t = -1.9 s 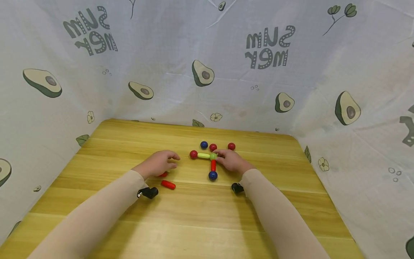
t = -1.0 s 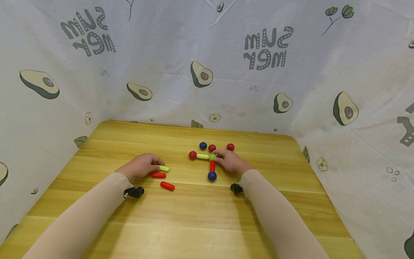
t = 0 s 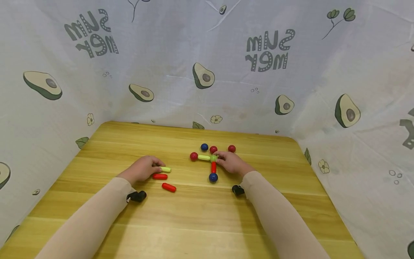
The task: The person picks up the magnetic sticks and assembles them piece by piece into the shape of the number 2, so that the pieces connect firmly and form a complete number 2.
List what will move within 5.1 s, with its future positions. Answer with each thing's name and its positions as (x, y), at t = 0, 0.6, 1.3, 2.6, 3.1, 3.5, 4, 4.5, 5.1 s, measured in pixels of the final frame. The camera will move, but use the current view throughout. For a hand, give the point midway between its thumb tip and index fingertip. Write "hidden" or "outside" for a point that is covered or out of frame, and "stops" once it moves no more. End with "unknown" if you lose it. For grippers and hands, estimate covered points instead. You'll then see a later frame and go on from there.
yellow-green magnetic stick: (164, 169) (164, 169) (164, 169) (188, 171) (196, 174) (199, 175) stops
left hand: (170, 169) (170, 169) (170, 170) (193, 172) (201, 174) (205, 175) stops

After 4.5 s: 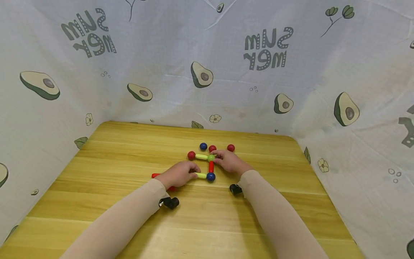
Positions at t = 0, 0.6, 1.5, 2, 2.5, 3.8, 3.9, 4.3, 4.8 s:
blue magnetic ball: (203, 146) (203, 146) (203, 146) (203, 146) (203, 146) (201, 146) (200, 145) (196, 143) (191, 154)
left hand: (206, 176) (206, 176) (198, 170) (196, 163) (203, 147) (209, 145) (208, 144) (204, 144) (199, 156)
right hand: (219, 159) (219, 159) (219, 158) (222, 159) (225, 159) (226, 160) (226, 160) (226, 160) (229, 157)

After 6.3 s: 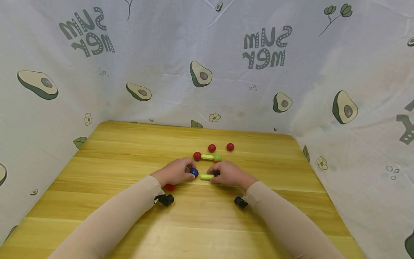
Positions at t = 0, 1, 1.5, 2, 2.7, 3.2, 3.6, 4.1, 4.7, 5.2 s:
blue magnetic ball: (194, 173) (194, 172) (193, 173) (192, 173) (193, 173) (195, 173) (198, 173) (202, 173) stops
left hand: (202, 175) (202, 175) (200, 176) (200, 175) (201, 175) (195, 172) (182, 168) (170, 173) (169, 178) (169, 178)
right hand: (216, 180) (213, 177) (214, 174) (219, 177) (220, 177) (222, 178) (225, 177) (230, 177) stops

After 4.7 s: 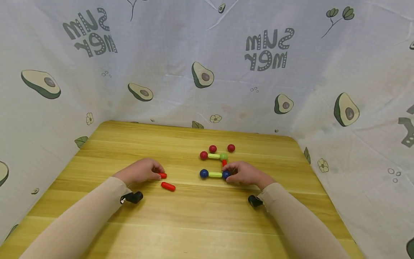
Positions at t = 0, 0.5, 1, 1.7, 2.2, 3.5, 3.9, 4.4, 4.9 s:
red magnetic stick: (160, 176) (161, 175) (165, 171) (185, 176) (193, 183) (196, 183) stops
left hand: (170, 179) (170, 178) (173, 174) (193, 177) (203, 182) stops

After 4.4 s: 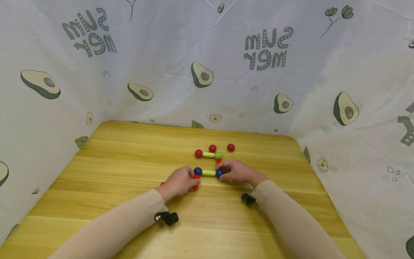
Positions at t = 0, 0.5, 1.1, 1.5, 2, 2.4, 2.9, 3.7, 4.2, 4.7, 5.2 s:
red magnetic ball: (212, 148) (212, 148) (212, 148) (212, 148) (212, 148) (212, 148) (212, 148) (213, 149) (214, 148) (209, 173) (200, 191)
left hand: (204, 182) (204, 183) (202, 178) (205, 170) (207, 171) (206, 171) (206, 171) stops
right hand: (225, 176) (225, 176) (225, 176) (225, 176) (225, 176) (226, 158) (220, 147) (219, 149) (220, 148) (215, 176) (206, 194)

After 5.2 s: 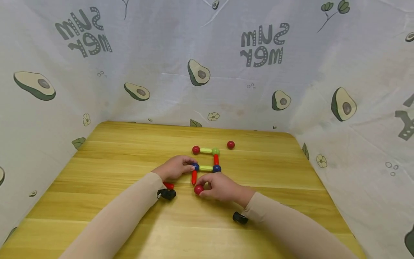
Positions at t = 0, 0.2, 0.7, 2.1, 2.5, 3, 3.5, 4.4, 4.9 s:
red magnetic ball: (199, 190) (197, 190) (195, 188) (193, 189) (193, 189) (193, 188) (192, 182) stops
left hand: (203, 167) (203, 166) (203, 167) (203, 167) (203, 166) (196, 165) (179, 181) (174, 188) (174, 188)
right hand: (205, 193) (203, 193) (201, 192) (222, 171) (222, 171) (221, 171) (220, 166) stops

